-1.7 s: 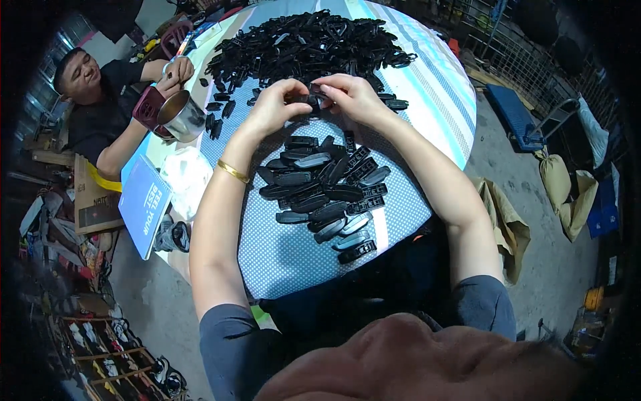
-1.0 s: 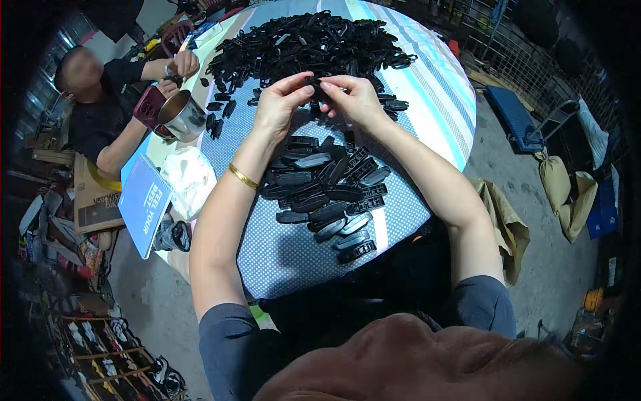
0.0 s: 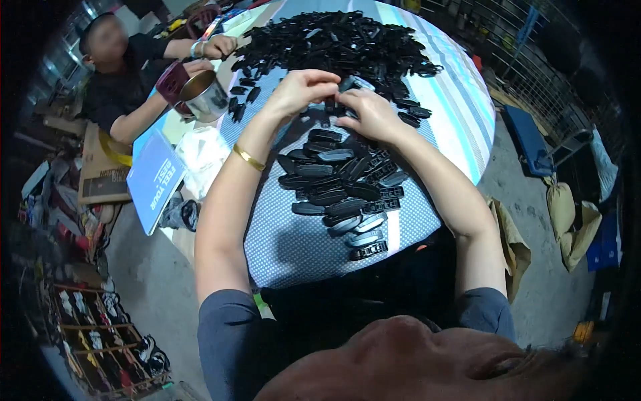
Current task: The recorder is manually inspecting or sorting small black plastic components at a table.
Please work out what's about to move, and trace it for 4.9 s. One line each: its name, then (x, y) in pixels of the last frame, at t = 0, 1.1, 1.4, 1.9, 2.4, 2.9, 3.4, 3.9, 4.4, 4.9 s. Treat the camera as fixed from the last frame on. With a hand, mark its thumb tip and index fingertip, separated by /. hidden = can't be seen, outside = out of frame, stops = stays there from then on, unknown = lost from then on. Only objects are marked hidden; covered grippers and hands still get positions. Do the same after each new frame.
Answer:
black plastic buckle piece: (332, 103) (317, 131) (317, 131) (317, 131) (317, 131) (317, 131) (317, 131) hidden hidden hidden
black plastic buckle piece: hidden (331, 92) (336, 107) (340, 93) (340, 87) (348, 88) (338, 98) (339, 127) hidden hidden
black plastic buckle piece: hidden hidden hidden hidden hidden hidden hidden hidden (320, 107) (339, 89)
left hand: (335, 90)/(337, 85) (328, 99)/(332, 88) (335, 116)/(341, 106) (341, 101)/(340, 90) (337, 94)/(334, 84) (339, 84)/(343, 76) (340, 91)/(342, 78) (338, 102)/(345, 84) (321, 116)/(327, 100) (333, 80)/(340, 79)
right hand: (339, 119)/(338, 101) (380, 63)/(379, 59) (366, 77)/(368, 70) (348, 78)/(351, 57) (345, 97)/(344, 83) (339, 98)/(344, 89) (362, 76)/(359, 75) (378, 90)/(378, 81) (362, 90)/(360, 77) (344, 98)/(344, 85)

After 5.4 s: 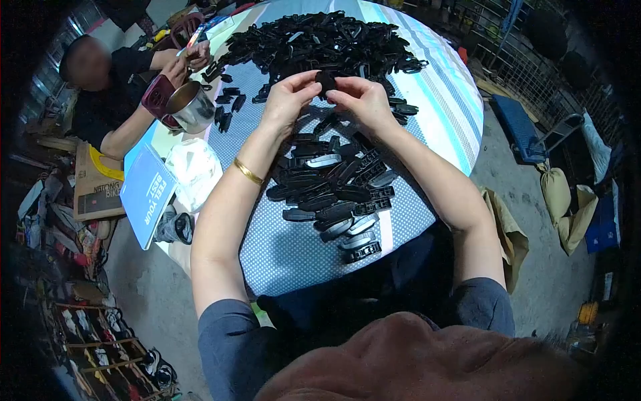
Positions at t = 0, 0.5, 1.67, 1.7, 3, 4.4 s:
right hand: (329, 95)/(330, 84) (329, 97)/(333, 84) (326, 104)/(323, 78) (327, 104)/(323, 82) (333, 92)/(332, 79) (322, 104)/(325, 97)

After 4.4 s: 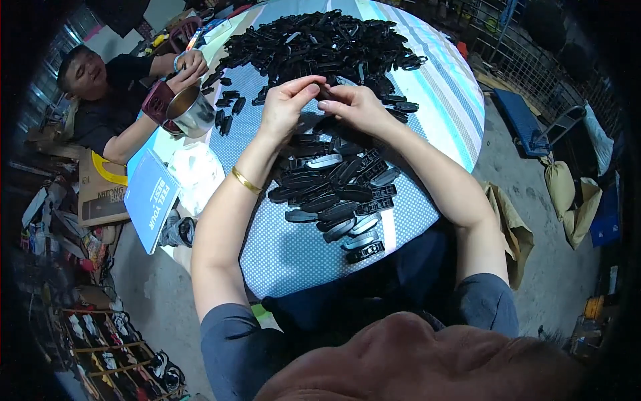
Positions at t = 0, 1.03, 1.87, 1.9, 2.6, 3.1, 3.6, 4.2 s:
black plastic buckle piece: hidden hidden (320, 111) (321, 109) (315, 113) (321, 90) stops
left hand: (316, 87)/(322, 79) (354, 131)/(363, 127) (331, 117)/(326, 104) (329, 118)/(323, 103) (316, 112)/(319, 106) (320, 92)/(325, 93) (318, 99)/(311, 81) (314, 94)/(312, 79)
right hand: (321, 105)/(324, 97) (342, 346)/(275, 260) (331, 127)/(333, 104) (328, 125)/(328, 103) (341, 93)/(344, 88) (330, 92)/(329, 84) (329, 90)/(325, 81) (330, 88)/(326, 80)

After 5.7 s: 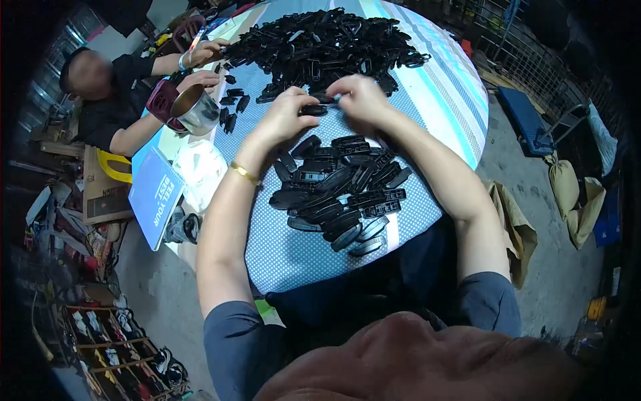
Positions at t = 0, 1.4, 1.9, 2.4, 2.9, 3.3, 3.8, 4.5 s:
black plastic buckle piece: (314, 110) (326, 92) (319, 90) (324, 91) hidden hidden hidden hidden
black plastic buckle piece: hidden hidden hidden hidden hidden hidden (308, 96) (324, 92)
left hand: (312, 119)/(312, 102) (321, 100)/(319, 87) (313, 85)/(316, 74) (313, 85)/(321, 77) (313, 106)/(303, 90) (312, 103)/(327, 90) (312, 103)/(310, 91) (326, 100)/(323, 89)
right hand: (346, 97)/(333, 91) (331, 85)/(326, 87) (323, 93)/(328, 88) (320, 104)/(322, 94) (321, 125)/(323, 128) (330, 114)/(330, 102) (346, 107)/(340, 90) (338, 80)/(333, 70)

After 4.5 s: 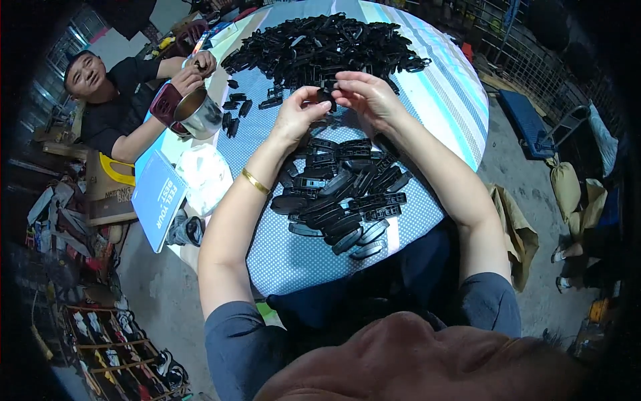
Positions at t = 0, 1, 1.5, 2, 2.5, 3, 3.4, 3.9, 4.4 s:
black plastic buckle piece: hidden hidden hidden (304, 107) (319, 99) (327, 94) (328, 96) hidden hidden
left hand: (327, 105)/(324, 95) (314, 91)/(321, 82) (321, 122)/(323, 120) (298, 105)/(294, 101) (313, 98)/(318, 92) (317, 91)/(321, 82) (318, 90)/(323, 82) (324, 122)/(315, 128) (320, 124)/(318, 110)
right hand: (339, 86)/(334, 75) (322, 108)/(323, 98) (327, 118)/(322, 98) (333, 115)/(323, 101) (324, 104)/(323, 89) (322, 104)/(326, 93) (328, 110)/(328, 96) (337, 115)/(336, 106) (351, 110)/(354, 102)

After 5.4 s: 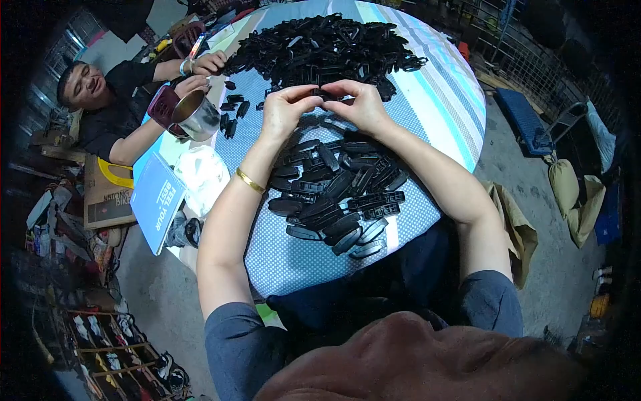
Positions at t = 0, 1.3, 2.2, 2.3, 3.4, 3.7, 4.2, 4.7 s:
black plastic buckle piece: hidden hidden (309, 117) (312, 116) (325, 98) (325, 99) (316, 137) hidden
black plastic buckle piece: hidden hidden hidden hidden (387, 90) (387, 90) (390, 90) (358, 94)
left hand: (317, 101)/(315, 88) (324, 132)/(324, 127) (314, 125)/(314, 110) (317, 125)/(317, 109) (314, 94)/(310, 75) (312, 95)/(320, 86) (323, 119)/(323, 108) (329, 132)/(330, 127)
right hand: (325, 105)/(323, 89) (376, 79)/(379, 71) (345, 84)/(347, 63) (339, 89)/(340, 69) (319, 109)/(323, 98) (318, 115)/(318, 105) (385, 88)/(395, 76) (358, 107)/(353, 81)

